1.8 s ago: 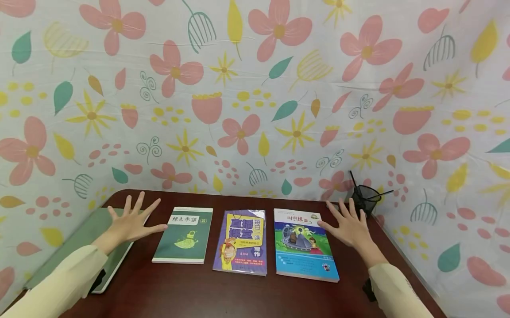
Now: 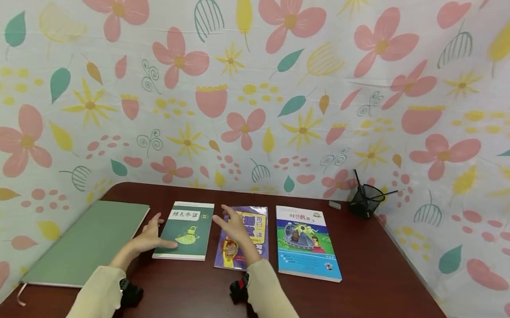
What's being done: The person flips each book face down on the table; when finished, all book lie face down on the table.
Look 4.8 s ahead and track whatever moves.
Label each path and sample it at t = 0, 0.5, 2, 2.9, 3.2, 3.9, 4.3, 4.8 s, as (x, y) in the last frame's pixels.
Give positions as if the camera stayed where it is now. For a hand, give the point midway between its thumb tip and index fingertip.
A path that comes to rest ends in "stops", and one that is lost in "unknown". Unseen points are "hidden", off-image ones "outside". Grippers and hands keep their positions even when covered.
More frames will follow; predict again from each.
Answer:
dark green book with white bands: (185, 230) (184, 230) (183, 224) (188, 219) (190, 217) (197, 214) (205, 211) (208, 207)
left hand: (179, 229) (179, 232) (179, 218) (187, 209) (193, 207) (205, 208) (214, 211) (217, 212)
right hand: (227, 211) (218, 210) (215, 215) (215, 211) (212, 206) (213, 189) (219, 189) (223, 191)

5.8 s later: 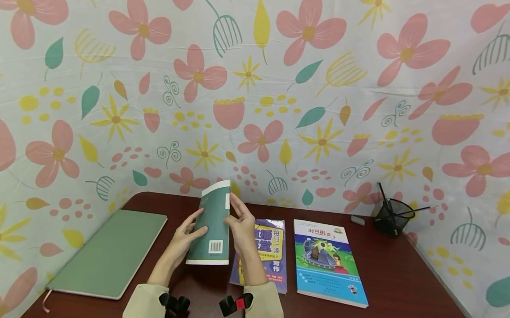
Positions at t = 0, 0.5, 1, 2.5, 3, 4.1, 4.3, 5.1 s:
dark green book with white bands: (211, 224) (204, 228) (200, 234) (201, 239) stops
left hand: (213, 218) (203, 224) (197, 229) (196, 236) (205, 234) (248, 250) (250, 252) (253, 255)
right hand: (237, 206) (233, 214) (227, 224) (225, 236) (243, 223) (284, 231) stops

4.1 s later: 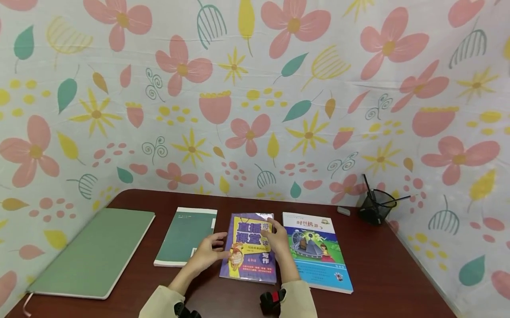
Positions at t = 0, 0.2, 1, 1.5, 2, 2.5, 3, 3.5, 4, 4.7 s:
purple and yellow book: (249, 246) (250, 246) (249, 245) (248, 246) (248, 243) (244, 232) (250, 220) (248, 217) (252, 216) (259, 217)
left hand: (238, 244) (240, 247) (243, 249) (243, 249) (245, 245) (242, 227) (246, 211) (244, 209) (248, 212) (262, 221)
right hand: (273, 224) (274, 226) (273, 226) (271, 227) (270, 224) (271, 215) (279, 205) (278, 203) (270, 200) (272, 193)

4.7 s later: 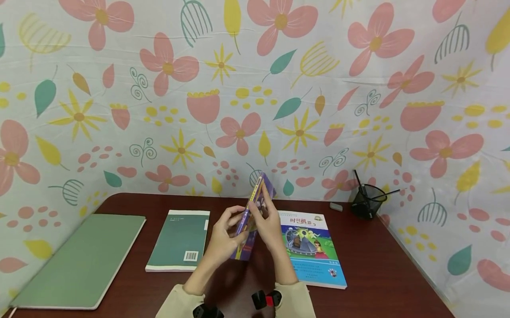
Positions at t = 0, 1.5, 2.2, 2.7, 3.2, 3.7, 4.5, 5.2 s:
purple and yellow book: (252, 217) (252, 213) (244, 214) (247, 212) (250, 211) (249, 215) (243, 226) (243, 235)
left hand: (255, 221) (264, 228) (255, 216) (231, 206) (235, 210) (236, 214) (233, 226) (234, 233)
right hand: (265, 193) (276, 194) (279, 193) (285, 193) (290, 191) (284, 197) (275, 210) (271, 222)

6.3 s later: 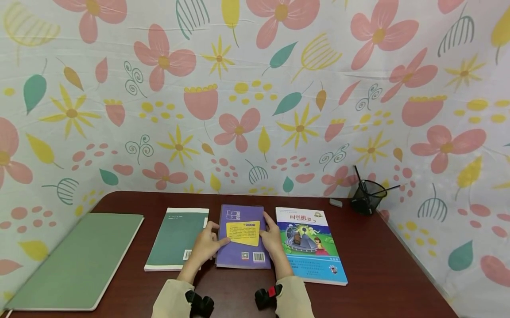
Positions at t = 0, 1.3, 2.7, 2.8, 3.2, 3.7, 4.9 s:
left hand: (233, 233) (260, 229) (300, 242) (296, 240) (299, 242) (301, 243) (300, 232)
right hand: (271, 222) (336, 218) (341, 231) (341, 231) (339, 231) (339, 233) (336, 224)

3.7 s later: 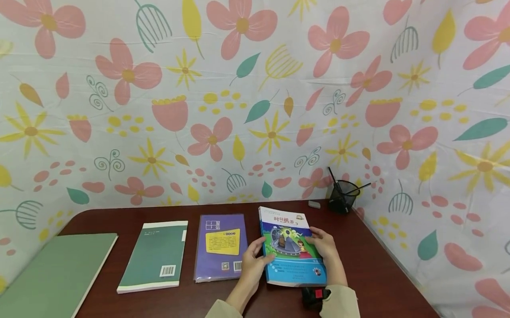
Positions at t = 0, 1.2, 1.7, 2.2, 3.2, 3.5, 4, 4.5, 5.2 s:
blue and white illustrated book: (291, 246) (289, 237) (286, 231) (279, 229) (284, 225) stops
left hand: (279, 246) (277, 236) (278, 230) (276, 228) (293, 231) (297, 235) (298, 236) (303, 237) (287, 229)
right hand: (317, 233) (314, 225) (309, 221) (279, 208) (296, 196) (301, 195) (305, 196) (310, 197) (318, 194)

